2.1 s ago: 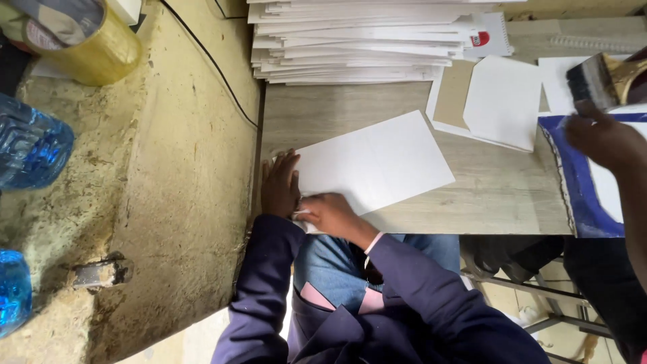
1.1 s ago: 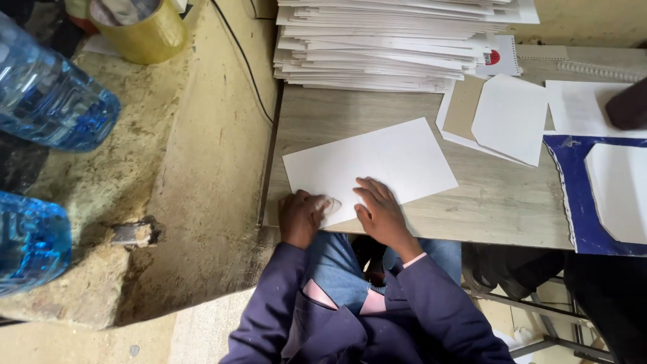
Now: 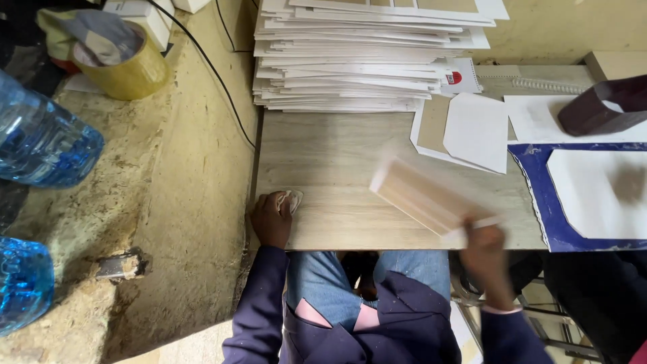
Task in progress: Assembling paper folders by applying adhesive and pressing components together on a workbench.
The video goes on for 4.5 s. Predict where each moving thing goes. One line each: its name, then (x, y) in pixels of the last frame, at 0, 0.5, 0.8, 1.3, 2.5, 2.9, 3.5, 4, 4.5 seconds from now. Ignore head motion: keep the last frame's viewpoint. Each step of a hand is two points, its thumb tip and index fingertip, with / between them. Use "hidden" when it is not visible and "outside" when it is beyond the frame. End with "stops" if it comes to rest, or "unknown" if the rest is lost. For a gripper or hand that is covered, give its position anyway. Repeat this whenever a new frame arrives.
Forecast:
white paper-wrapped folder cover: (430, 200) (413, 90) outside (395, 10) stops
white folder cover with cardboard panels: (462, 131) (462, 131) (462, 131) (462, 128) (441, 227) (406, 248) (406, 245) (385, 227) (375, 202)
crumpled white cloth: (290, 200) (307, 218) (308, 216) (308, 216) (375, 127) stops
left hand: (286, 200)/(283, 196) (302, 217)/(297, 214) (303, 217)/(298, 212) (303, 217)/(300, 212) (359, 159)/(340, 164) (343, 271)/(344, 268) (350, 225)/(348, 216) (306, 190)/(302, 180) (300, 170)/(302, 167)
right hand: (467, 232)/(465, 209) (554, 38)/(574, 8) (328, 56)/(352, 9) (475, 137)/(497, 130) (486, 234)/(478, 230) (445, 241)/(435, 235) (449, 202)/(431, 200) (441, 195)/(436, 190) (425, 175)/(426, 168)

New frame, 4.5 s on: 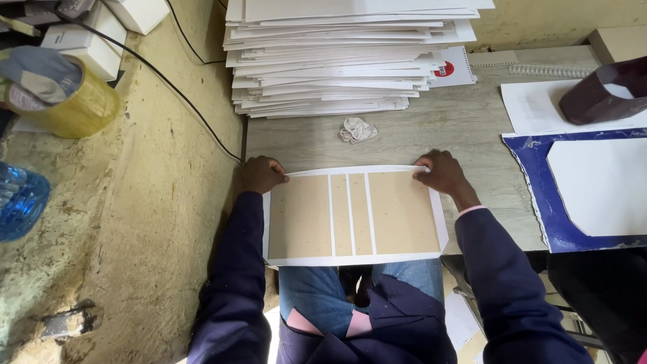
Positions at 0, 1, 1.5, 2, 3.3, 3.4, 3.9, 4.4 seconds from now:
white folder cover with cardboard panels: (353, 214) (348, 210) (350, 211) (350, 214) (345, 217) (343, 212) (342, 215) (333, 214)
crumpled white cloth: (357, 130) (357, 130) (357, 130) (357, 130) (332, 174) (369, 173) (318, 174) (290, 170)
left hand: (283, 178)/(284, 175) (345, 192)/(342, 175) (337, 194)/(340, 179) (326, 191)/(326, 183) (303, 188)/(302, 179) (302, 188)/(302, 180) (301, 190)/(302, 183) (302, 196)/(303, 190)
right hand: (414, 176)/(415, 168) (350, 192)/(354, 186) (351, 190)/(370, 171) (359, 189)/(380, 167) (339, 179)/(340, 174) (370, 184)/(372, 180) (328, 181)/(328, 180) (295, 176)/(295, 173)

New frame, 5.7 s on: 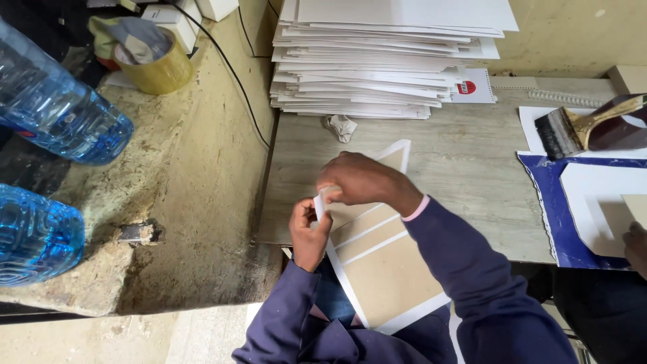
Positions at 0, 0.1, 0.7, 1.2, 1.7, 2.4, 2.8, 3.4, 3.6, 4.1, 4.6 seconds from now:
white folder cover with cardboard panels: (372, 238) (379, 231) (402, 204) (361, 202) (363, 204) (364, 206) (363, 204) (364, 204) (363, 204) (363, 202) (366, 207)
crumpled white cloth: (341, 127) (341, 127) (341, 127) (341, 127) (341, 127) (341, 127) (341, 127) (341, 127) (341, 127) (365, 160) (352, 160)
left hand: (330, 214)/(316, 201) (340, 223)/(325, 204) (325, 209)/(324, 202) (309, 164)/(311, 161) (358, 185)/(360, 172) (360, 185)/(362, 173) (358, 183)/(362, 173) (331, 176)/(325, 163) (325, 175)/(323, 167) stops
right hand: (328, 201)/(324, 194) (345, 186)/(338, 180) (451, 147)/(447, 138) (369, 180)/(380, 163) (365, 183)/(369, 172) (364, 183)/(381, 173) (370, 185)/(390, 175) (385, 185)/(411, 174) (387, 181)/(404, 174) (364, 165)/(364, 162) (348, 172)/(351, 171)

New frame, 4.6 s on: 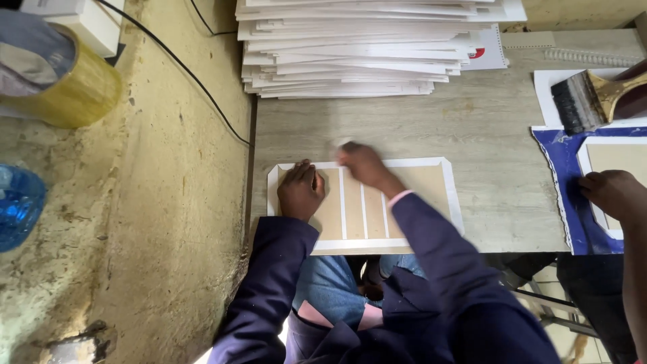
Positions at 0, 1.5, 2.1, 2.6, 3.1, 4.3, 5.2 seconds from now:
white folder cover with cardboard panels: (364, 205) (364, 240) (368, 240) (370, 243) (373, 247) (370, 231) (372, 233)
crumpled white cloth: (345, 149) (336, 111) stops
left hand: (313, 173)/(313, 168) (303, 260)/(292, 258) (308, 175)/(311, 167) (311, 169)/(310, 163) (320, 172)/(320, 166) (325, 153)/(325, 150) (343, 172)/(342, 160)
right hand: (342, 165)/(344, 163) (374, 185)/(384, 189) (399, 148)/(395, 144) (409, 155)/(404, 151) (417, 154)/(411, 161) (369, 157)/(374, 146) (354, 169)/(382, 149)

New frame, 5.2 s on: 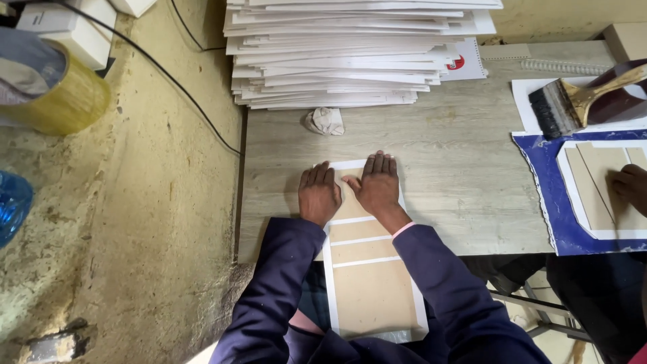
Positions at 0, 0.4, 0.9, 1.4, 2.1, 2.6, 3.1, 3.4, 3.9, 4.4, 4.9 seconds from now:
white folder cover with cardboard panels: (364, 241) (370, 241) (368, 241) (367, 240) (382, 235) (372, 249) (364, 250) (359, 247) (359, 250) (360, 251) (360, 244)
crumpled white cloth: (326, 121) (326, 121) (342, 158) (412, 118) stops
left hand: (334, 182)/(333, 169) (335, 183)/(336, 168) (330, 185)/(333, 178) (317, 179)/(324, 173) (310, 188)/(315, 182) (312, 175)/(319, 173) (317, 171)/(317, 163) (315, 170)/(313, 161) (308, 176)/(310, 169) (312, 178)/(314, 172) (314, 168)/(317, 164)
right hand: (345, 178)/(372, 158) (350, 153)/(352, 148) (358, 171)/(359, 170) (337, 282)/(323, 290) (445, 183)/(453, 159) (410, 165)/(405, 159) (409, 164)/(409, 160) (410, 164)/(405, 165) (406, 164)/(403, 167) (407, 167)/(401, 169) (344, 178)/(352, 158)

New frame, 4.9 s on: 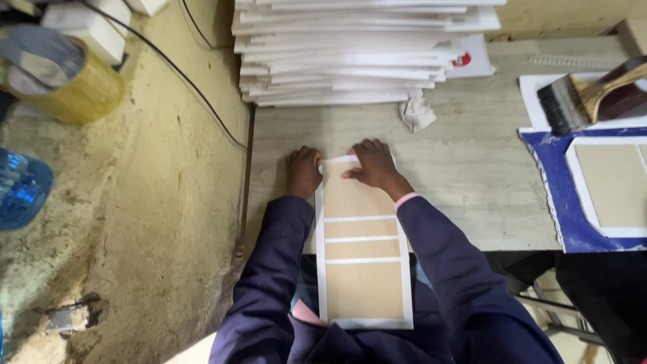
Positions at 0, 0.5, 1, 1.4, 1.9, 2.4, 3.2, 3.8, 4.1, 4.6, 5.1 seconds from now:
white folder cover with cardboard panels: (362, 239) (358, 238) (363, 240) (362, 240) (364, 240) (364, 248) (364, 180) (355, 183) stops
crumpled white cloth: (417, 112) (417, 112) (417, 112) (361, 132) (409, 152) (424, 167) (454, 175) (394, 164) (380, 141) (389, 201) (392, 192)
left hand: (317, 163)/(320, 159) (335, 176)/(331, 162) (332, 176)/(335, 161) (332, 177)/(336, 167) (328, 187)/(330, 175) (319, 248)/(329, 246) (364, 228)/(377, 198) (342, 182)/(319, 161) (339, 182)/(317, 162) stops
right hand: (347, 172)/(354, 153) (338, 177)/(344, 173) (351, 179)/(369, 168) (357, 146)/(356, 141) (404, 164)/(406, 165) (422, 182)/(423, 179) (457, 175)/(455, 171) (368, 172)/(367, 175) (361, 151)/(361, 152) (367, 205)/(367, 206) (367, 202)/(365, 204)

